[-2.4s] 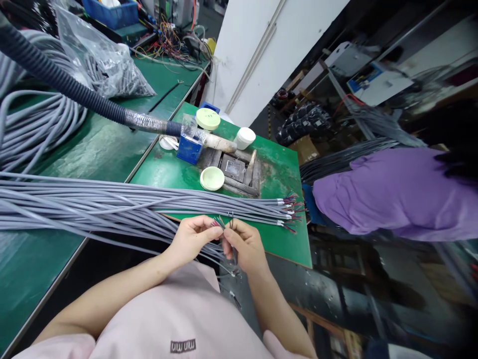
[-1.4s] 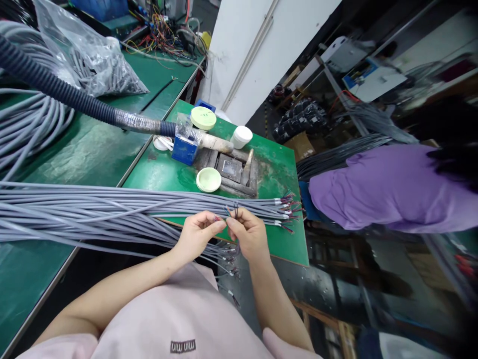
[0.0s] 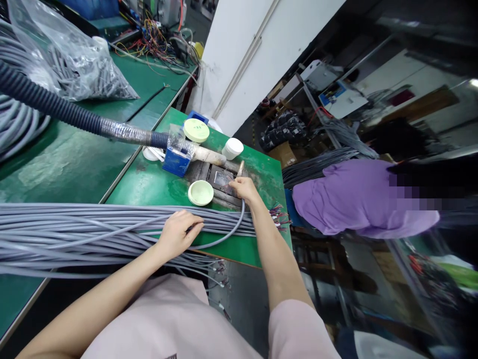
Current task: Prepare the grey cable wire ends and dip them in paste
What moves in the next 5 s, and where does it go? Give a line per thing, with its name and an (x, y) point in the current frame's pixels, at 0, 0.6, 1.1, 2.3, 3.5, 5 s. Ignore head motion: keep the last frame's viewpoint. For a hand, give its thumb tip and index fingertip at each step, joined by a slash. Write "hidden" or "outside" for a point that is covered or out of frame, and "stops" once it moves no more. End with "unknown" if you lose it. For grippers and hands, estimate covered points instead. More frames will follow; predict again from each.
grey cable with stripped wire ends: (235, 228) (256, 260) (260, 274) hidden hidden hidden
grey cable with stripped wire ends: hidden hidden hidden (215, 302) (221, 312) (223, 285)
left hand: (202, 225)/(204, 224) (202, 227)/(204, 226) (203, 228)/(204, 228) (217, 235)/(215, 232) (224, 253)/(209, 253) (218, 240)/(210, 240)
right hand: (228, 182)/(237, 186) (239, 213)/(244, 222) (241, 226)/(246, 236) (221, 300)/(215, 299) (215, 264)/(207, 274) (213, 263)/(212, 247)

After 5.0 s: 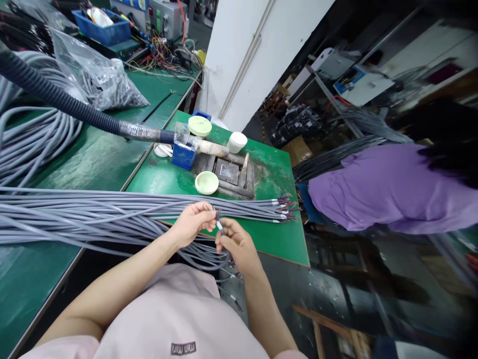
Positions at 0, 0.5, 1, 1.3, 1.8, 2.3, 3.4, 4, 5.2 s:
grey cable with stripped wire ends: (226, 254) (229, 248) (236, 228) (231, 223) (236, 219) (239, 205) (233, 221) (242, 207) (229, 237)
left hand: (220, 214)/(214, 217) (227, 217)/(219, 222) (195, 208)/(194, 199) (193, 210)/(195, 203) (197, 212)/(195, 201) (198, 213)/(195, 200) (197, 212)/(196, 201) (196, 212)/(196, 201) (208, 199)/(211, 198)
right hand: (218, 237)/(216, 225) (227, 220)/(219, 220) (223, 179)/(232, 191) (207, 177)/(214, 185) (216, 171)/(222, 180) (235, 167)/(236, 174) (206, 177)/(211, 183) (235, 167)/(237, 175) (206, 194)/(212, 211)

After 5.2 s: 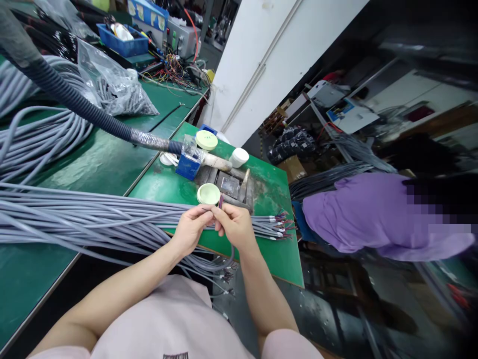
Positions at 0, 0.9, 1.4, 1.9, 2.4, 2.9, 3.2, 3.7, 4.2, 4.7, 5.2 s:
grey cable with stripped wire ends: (232, 253) (225, 252) (218, 255) (218, 254) (215, 252) (227, 260) (257, 228) (239, 202) (236, 203) (223, 179) (220, 176)
left hand: (214, 213)/(216, 212) (222, 228)/(224, 226) (216, 234)/(218, 234) (215, 231)/(217, 230) (209, 226)/(213, 225) (206, 212)/(212, 213) (195, 221)/(199, 214) (179, 212)/(184, 208) (178, 210)/(182, 209) (171, 200)/(175, 197) (175, 198)/(178, 195)
right hand: (212, 207)/(216, 225) (225, 221)/(224, 222) (239, 207)/(234, 209) (228, 210)/(225, 215) (217, 219)/(211, 222) (213, 237)/(206, 224) (241, 190)/(234, 189) (222, 177)/(220, 180) (219, 177)/(217, 181) (244, 159)/(243, 168) (246, 162)/(243, 169)

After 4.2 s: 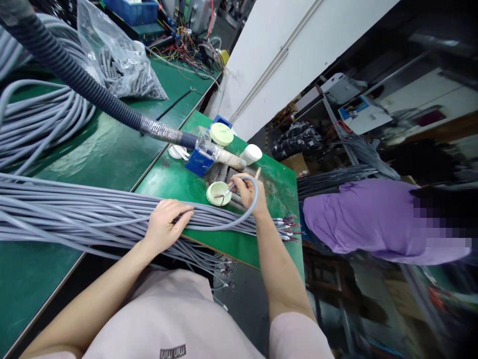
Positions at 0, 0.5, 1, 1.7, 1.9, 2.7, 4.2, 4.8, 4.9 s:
grey cable with stripped wire ends: (252, 207) (241, 182) (236, 176) (242, 180) (302, 235) (280, 315) (267, 311) (264, 302) (266, 302)
left hand: (191, 213)/(195, 211) (185, 202)/(189, 199) (189, 200)/(191, 196) (194, 203)/(196, 200) (212, 217)/(216, 215) (258, 240)/(247, 240) (254, 242)/(246, 245) (251, 249)/(249, 249) (250, 251)/(250, 250)
right hand: (235, 178)/(232, 181) (265, 160)/(261, 169) (262, 161)/(258, 168) (271, 164)/(264, 171) (300, 199)/(290, 195) (268, 287)/(270, 284) (254, 256)/(250, 264) (252, 255)/(244, 257) (253, 252)/(244, 253)

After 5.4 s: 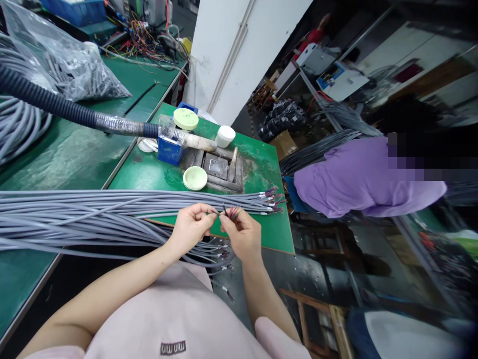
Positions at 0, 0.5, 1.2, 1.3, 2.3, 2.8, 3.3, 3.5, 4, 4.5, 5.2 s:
grey cable with stripped wire ends: (231, 258) (236, 238) (233, 207) (233, 207) (227, 279) hidden hidden hidden hidden hidden hidden
grey cable with stripped wire ends: hidden hidden hidden hidden hidden (204, 266) (213, 218) (214, 219) (239, 223) (211, 246) (208, 238)
left hand: (219, 214)/(217, 216) (215, 208)/(215, 208) (195, 211)/(198, 205) (195, 211)/(198, 205) (206, 212)/(207, 210) (197, 220)/(195, 215) (205, 218)/(202, 220) (205, 218)/(206, 211) (208, 219)/(211, 211) (212, 217)/(213, 222) (201, 211)/(203, 210)
right hand: (221, 216)/(221, 219) (226, 200)/(226, 205) (227, 169)/(228, 172) (226, 169)/(227, 171) (253, 274)/(259, 294) (203, 266)/(199, 268) (232, 211)/(225, 212) (240, 213)/(231, 211) (238, 236)/(225, 238) (209, 260)/(202, 267) (204, 240)/(196, 247)

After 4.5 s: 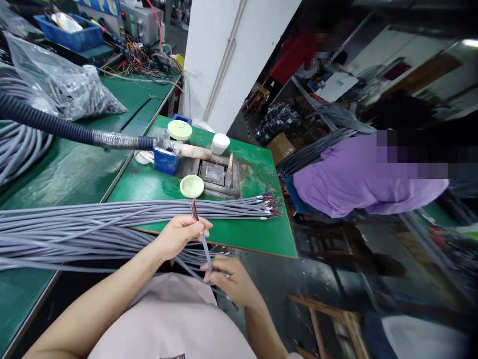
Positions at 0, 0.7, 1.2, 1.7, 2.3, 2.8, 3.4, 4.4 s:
grey cable with stripped wire ends: (208, 255) (205, 247) (206, 245) (207, 246) (210, 244) (211, 242) (216, 240) (233, 237)
left hand: (207, 226)/(209, 230) (196, 220)/(199, 219) (196, 219)/(200, 222) (201, 220)/(202, 220) (202, 218)/(203, 221) (205, 217)/(202, 221) (208, 217)/(203, 220) (185, 215)/(184, 203)
right hand: (207, 270)/(201, 278) (201, 249)/(193, 256) (203, 249)/(193, 254) (204, 249)/(194, 254) (207, 247)/(196, 252) (208, 244)/(198, 251) (211, 241)/(208, 228) (223, 196)/(218, 190)

